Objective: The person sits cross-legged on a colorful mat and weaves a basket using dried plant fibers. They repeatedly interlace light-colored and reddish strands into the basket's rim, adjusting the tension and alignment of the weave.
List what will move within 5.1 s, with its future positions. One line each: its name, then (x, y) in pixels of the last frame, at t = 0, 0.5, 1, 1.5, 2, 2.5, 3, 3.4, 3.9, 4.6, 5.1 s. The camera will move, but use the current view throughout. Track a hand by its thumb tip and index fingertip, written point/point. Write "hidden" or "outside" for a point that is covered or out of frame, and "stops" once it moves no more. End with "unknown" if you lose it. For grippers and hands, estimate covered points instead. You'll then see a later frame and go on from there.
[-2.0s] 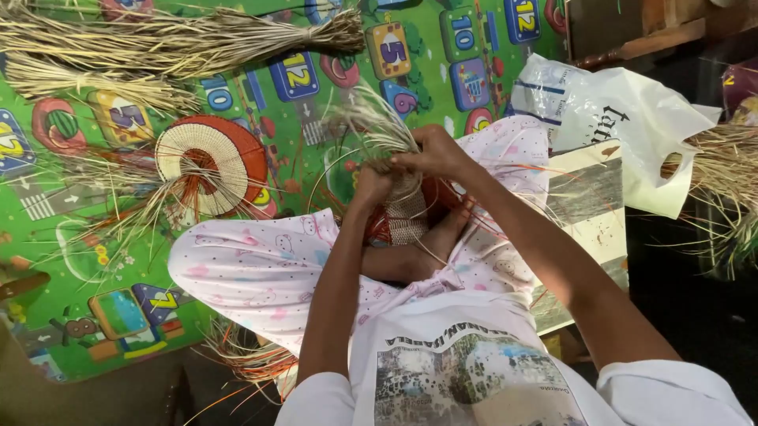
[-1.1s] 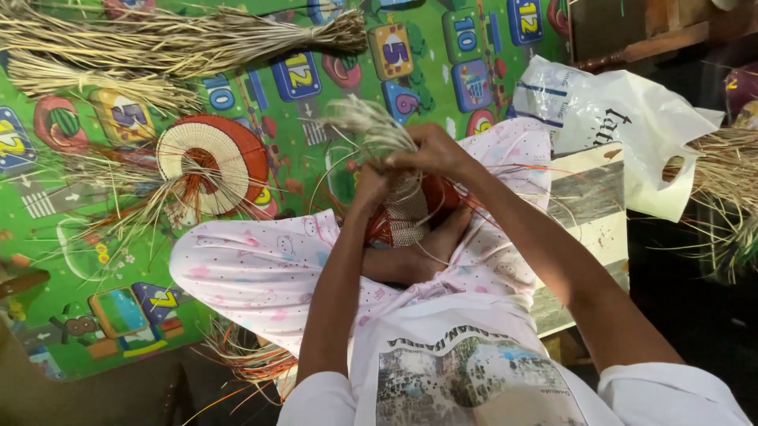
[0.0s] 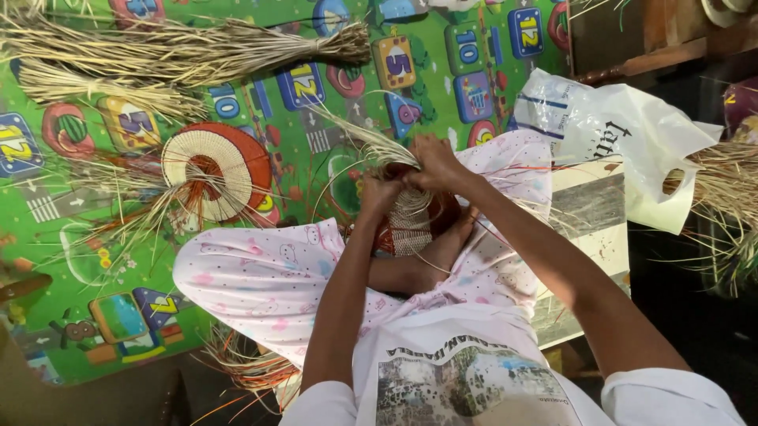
partly woven red and cream basket with loose strands: (412, 220) (414, 221) (413, 222) (412, 221) (414, 217) (411, 212) (412, 210) (424, 203) (423, 206) (420, 206) (430, 201)
left hand: (410, 179)/(406, 179) (415, 168)/(402, 184) (419, 184)/(403, 193) (409, 162)/(403, 182) (406, 170)/(400, 175) (296, 126)/(298, 129) (175, 58)/(166, 87) (178, 43)/(132, 53) (408, 158)/(401, 163) (417, 169)/(417, 158) (408, 151)/(401, 158)
right hand: (411, 178)/(417, 164) (415, 170)/(422, 164) (423, 175)/(431, 169) (410, 175)/(425, 170) (415, 179)/(414, 168) (439, 174)/(426, 144) (470, 174)/(476, 180) (569, 328)/(535, 310) (445, 155)/(439, 153) (413, 160)/(419, 171) (422, 150)/(427, 156)

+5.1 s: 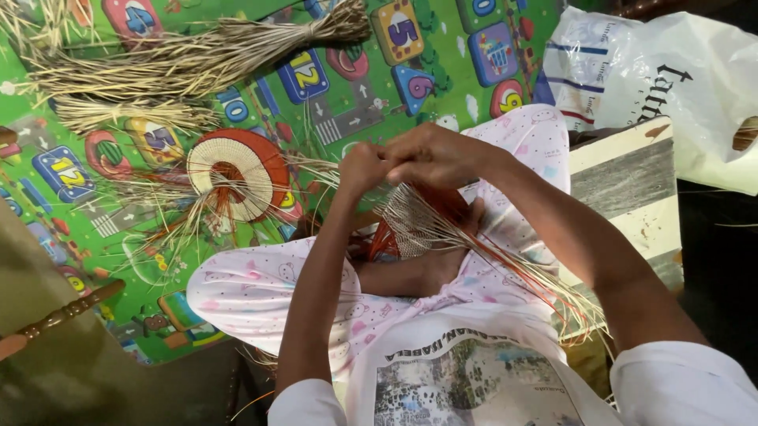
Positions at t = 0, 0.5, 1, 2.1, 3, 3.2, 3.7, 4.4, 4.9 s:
partly woven red and cream basket with loose strands: (417, 220) (417, 219) (418, 217) (416, 232) (403, 241) (409, 226) (408, 244) (417, 237) (414, 253)
left hand: (397, 160)/(392, 166) (398, 156)/(396, 159) (400, 160)/(397, 155) (373, 246)/(381, 252) (372, 248)/(368, 245) (373, 253)/(372, 250) (374, 370)/(368, 378) (455, 308)/(421, 292) (468, 328)/(432, 314)
right hand: (389, 182)/(396, 185) (392, 114)/(389, 118) (397, 116)/(395, 124) (412, 171)/(418, 169) (371, 225)/(379, 221) (364, 213)/(369, 208) (406, 204)/(404, 193) (455, 190)/(451, 186) (447, 201)/(444, 194)

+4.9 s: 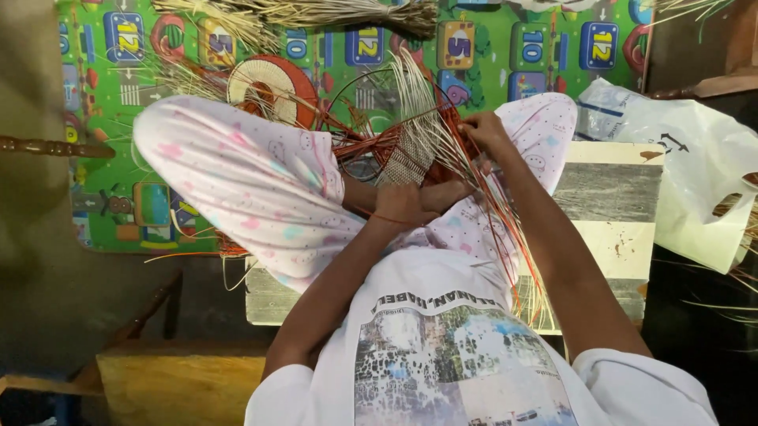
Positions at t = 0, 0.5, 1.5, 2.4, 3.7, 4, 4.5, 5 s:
left hand: (439, 218)/(411, 199) (366, 106)/(364, 107) (384, 136)/(378, 132) (385, 124)/(386, 137) (404, 134)/(369, 138) (400, 134)/(371, 135) (400, 132)/(372, 134) (382, 131)/(360, 135)
right hand: (459, 130)/(457, 127) (460, 133)/(457, 128) (391, 132)/(398, 136) (471, 164)/(481, 152) (652, 121)/(638, 134) (590, 151)/(578, 153) (559, 201)/(551, 205) (530, 254)/(529, 259)

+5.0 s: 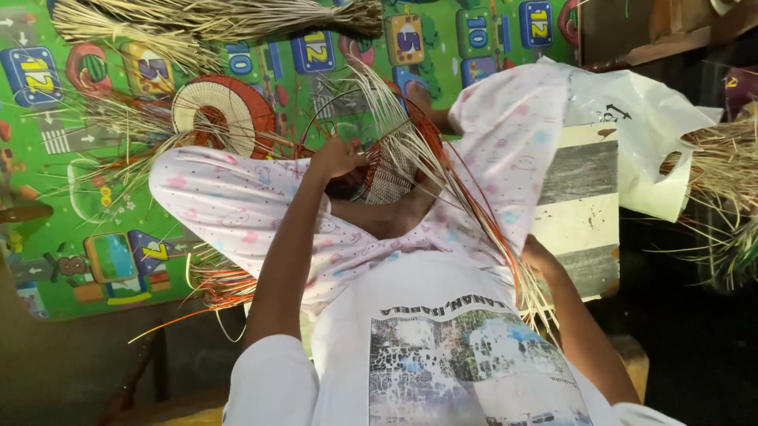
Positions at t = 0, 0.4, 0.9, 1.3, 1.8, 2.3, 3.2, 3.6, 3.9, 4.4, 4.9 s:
partly woven red and cream basket with loose strands: (391, 172) (393, 167) (386, 170) (398, 164) (404, 163) (394, 168) (385, 170) (387, 174) (389, 174) (385, 173) (376, 164)
left hand: (365, 155)/(344, 163) (367, 140)/(364, 152) (346, 167)/(343, 168) (343, 177)/(336, 181) (208, 167)/(209, 159) (241, 274)/(229, 282) (341, 147)/(335, 146) (354, 195)/(350, 196) (354, 196)/(353, 197) (353, 190)/(354, 193) (325, 139)/(332, 134)
right hand: (523, 247)/(522, 251) (478, 108)/(477, 89) (368, 130)/(375, 136) (359, 185)/(347, 170) (359, 181)/(349, 170) (356, 135)/(354, 131) (356, 129)/(359, 128) (372, 149)/(364, 146) (365, 144)/(375, 147) (357, 138)/(349, 131) (343, 117)/(333, 123)

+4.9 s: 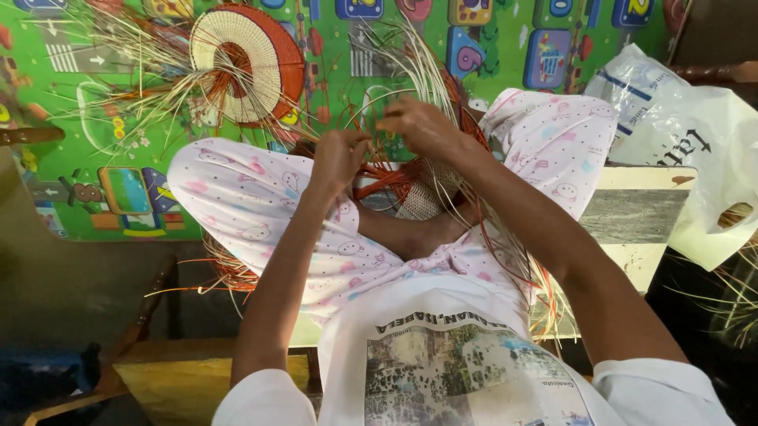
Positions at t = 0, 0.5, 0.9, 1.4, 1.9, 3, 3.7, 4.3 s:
partly woven red and cream basket with loose strands: (420, 187) (422, 185) (425, 187) (429, 184) (443, 185) (446, 178) (429, 186) (429, 187)
left hand: (368, 147)/(376, 142) (381, 140)/(380, 139) (381, 142)/(381, 141) (384, 135)/(381, 140) (445, 123)/(435, 120) (426, 151)/(427, 150) (418, 157)/(416, 149) (420, 149)/(414, 146)
right hand: (393, 125)/(380, 130) (395, 126)/(400, 133) (392, 123)/(399, 130) (521, 97)/(517, 96) (655, 214)/(654, 203) (594, 37)/(583, 22) (423, 152)/(438, 146) (431, 163)/(442, 160)

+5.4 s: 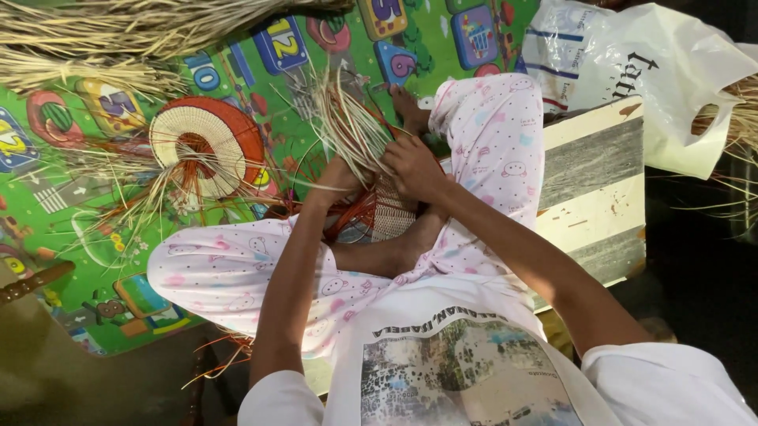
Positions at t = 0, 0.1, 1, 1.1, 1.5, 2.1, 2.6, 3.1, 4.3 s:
right hand: (385, 171)/(387, 164) (385, 162)/(387, 157) (385, 170)/(394, 164) (385, 154)/(391, 150) (379, 166)/(389, 161) (380, 151)/(381, 148) (380, 151)/(379, 147) (379, 163)/(382, 151) (390, 171)/(397, 167)

